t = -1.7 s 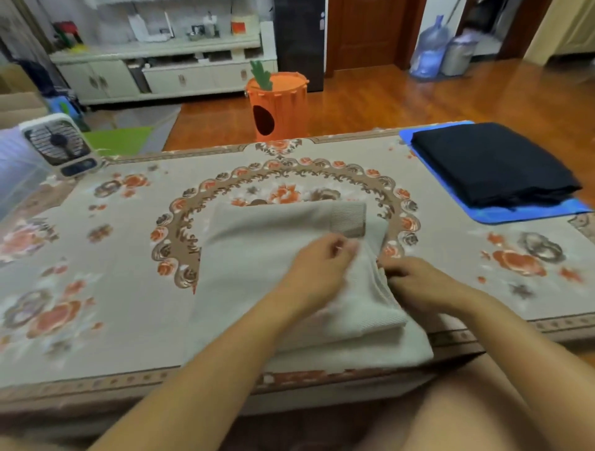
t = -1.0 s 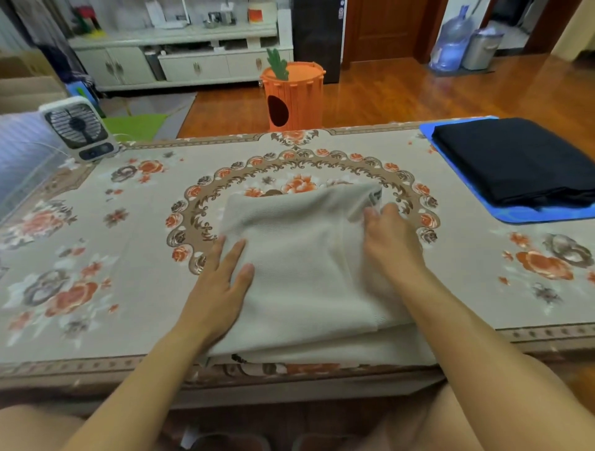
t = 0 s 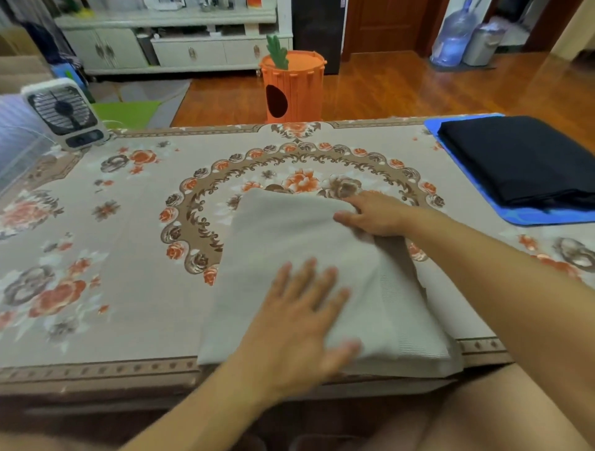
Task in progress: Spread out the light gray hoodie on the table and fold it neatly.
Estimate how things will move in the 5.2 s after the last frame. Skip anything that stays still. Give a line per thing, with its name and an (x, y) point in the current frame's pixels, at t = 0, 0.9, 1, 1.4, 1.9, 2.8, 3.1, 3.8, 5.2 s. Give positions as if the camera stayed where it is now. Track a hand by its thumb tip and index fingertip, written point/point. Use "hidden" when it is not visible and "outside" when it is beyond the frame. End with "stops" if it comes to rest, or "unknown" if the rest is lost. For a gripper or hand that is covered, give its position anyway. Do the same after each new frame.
light gray hoodie: (321, 274) (304, 247) (308, 249) (308, 249) (296, 249) (302, 247) (305, 245) (307, 246) (375, 274)
left hand: (347, 334)/(337, 285) (254, 293)/(249, 262) (256, 303)/(247, 264) (274, 302)/(255, 281) (274, 310)/(279, 281) (265, 353)/(264, 351) (308, 255)/(296, 254) (262, 281)/(232, 258) (298, 221)/(275, 225)
right hand: (332, 212)/(337, 204) (374, 246)/(382, 254) (380, 240)/(374, 244) (381, 263)/(382, 233) (320, 275)/(311, 233) (345, 294)/(315, 262) (331, 321)/(312, 268) (363, 248)/(395, 212) (429, 239)/(434, 250)

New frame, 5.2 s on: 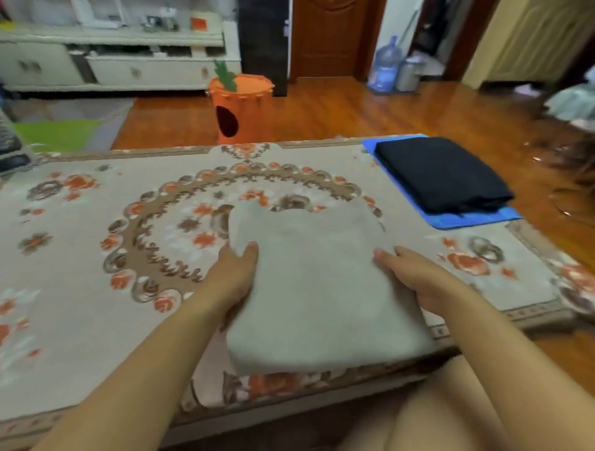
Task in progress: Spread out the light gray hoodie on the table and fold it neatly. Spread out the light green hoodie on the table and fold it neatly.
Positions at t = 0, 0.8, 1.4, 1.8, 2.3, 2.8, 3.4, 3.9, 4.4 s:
light gray hoodie: (321, 284) (462, 113) (444, 182) (443, 186) (451, 165) stops
left hand: (249, 239)/(227, 245) (415, 84)/(420, 85) (413, 132)/(403, 108) (437, 153)/(425, 138) (369, 174)/(364, 168) outside unknown
right hand: (367, 247)/(374, 257) (500, 88)/(505, 70) (476, 145)/(492, 130) (440, 142)/(446, 136) (411, 137)/(410, 137) outside unknown

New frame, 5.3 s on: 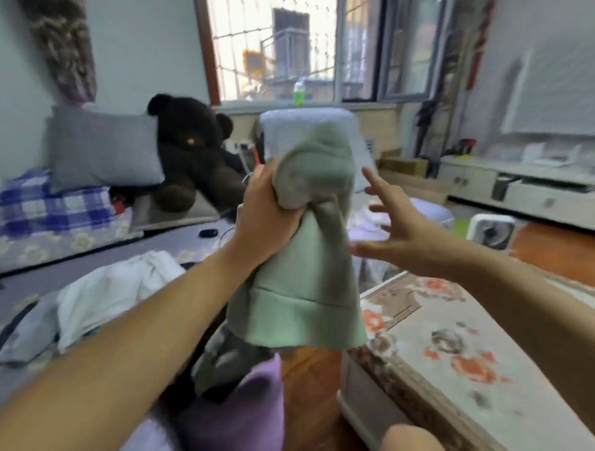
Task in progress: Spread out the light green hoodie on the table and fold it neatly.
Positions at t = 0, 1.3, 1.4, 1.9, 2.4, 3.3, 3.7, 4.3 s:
light green hoodie: (302, 256) outside outside outside outside outside outside outside
left hand: (300, 191)/(295, 172) outside outside outside outside outside outside outside
right hand: (342, 249)/(354, 173) outside outside unknown

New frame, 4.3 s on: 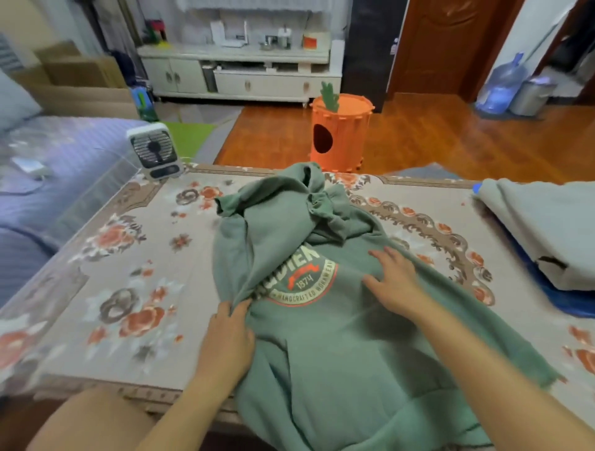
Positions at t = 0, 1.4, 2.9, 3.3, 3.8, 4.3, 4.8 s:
light green hoodie: (330, 307) (314, 290) (321, 245) (324, 248) (320, 258) (321, 275) (322, 287)
left hand: (248, 329)/(246, 303) (200, 330)/(196, 304) (219, 302)/(219, 288) (206, 311)/(207, 296) (153, 338)/(169, 316) (148, 366)/(159, 356) (136, 393)/(142, 372)
right hand: (367, 277)/(374, 252) (439, 319)/(452, 283) (458, 323)/(450, 297) (502, 319)/(489, 274) (500, 367)/(486, 334) (499, 377)/(494, 355) (530, 406)/(527, 367)

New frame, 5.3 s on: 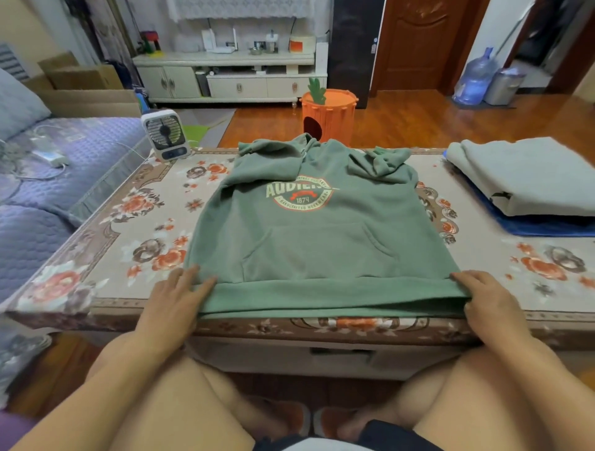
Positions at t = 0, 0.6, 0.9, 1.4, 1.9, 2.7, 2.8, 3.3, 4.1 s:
light green hoodie: (316, 223) (312, 230) (312, 230) (312, 231) (308, 231) (312, 231) (312, 233) (307, 208) (274, 204)
left hand: (177, 324)/(201, 286) (200, 331)/(191, 308) (267, 313)/(264, 304) (255, 338)/(253, 324) (184, 333)/(198, 314) (254, 204)/(248, 200) (255, 179)/(245, 178) (261, 161)/(239, 157) (71, 190)/(17, 187)
right hand: (476, 306)/(456, 277) (479, 319)/(463, 302) (390, 310)/(392, 297) (413, 328)/(411, 324) (442, 277)/(442, 258) (338, 189)/(337, 184) (319, 175)/(316, 166) (265, 127)/(256, 123) (231, 183)/(234, 167)

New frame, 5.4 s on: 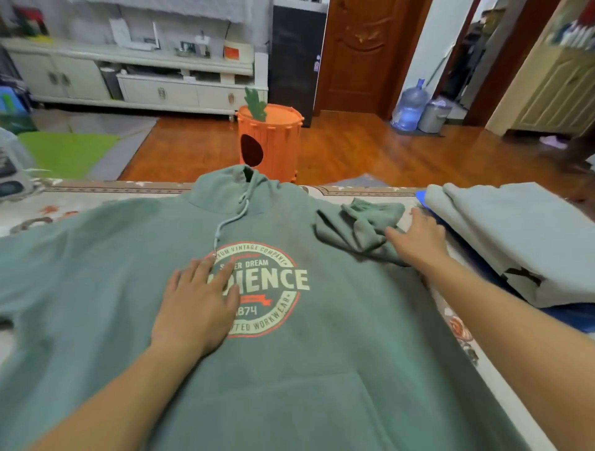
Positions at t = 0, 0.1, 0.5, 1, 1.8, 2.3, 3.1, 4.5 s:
light green hoodie: (260, 330) (260, 330) (251, 332) (260, 319) (261, 318) (261, 318) (261, 318) (282, 334)
left hand: (233, 286)/(229, 265) (233, 286)/(229, 266) (232, 285)/(228, 268) (261, 282)/(250, 269) (323, 251)/(317, 234) (19, 328)/(7, 333) outside (187, 241)/(183, 242)
right hand: (388, 233)/(412, 213) (376, 235)/(390, 195) (402, 146)/(414, 145) (590, 99)/(592, 111) (425, 229)/(419, 211) (275, 287)/(284, 266) (334, 323)/(344, 298) (234, 229)/(248, 243)

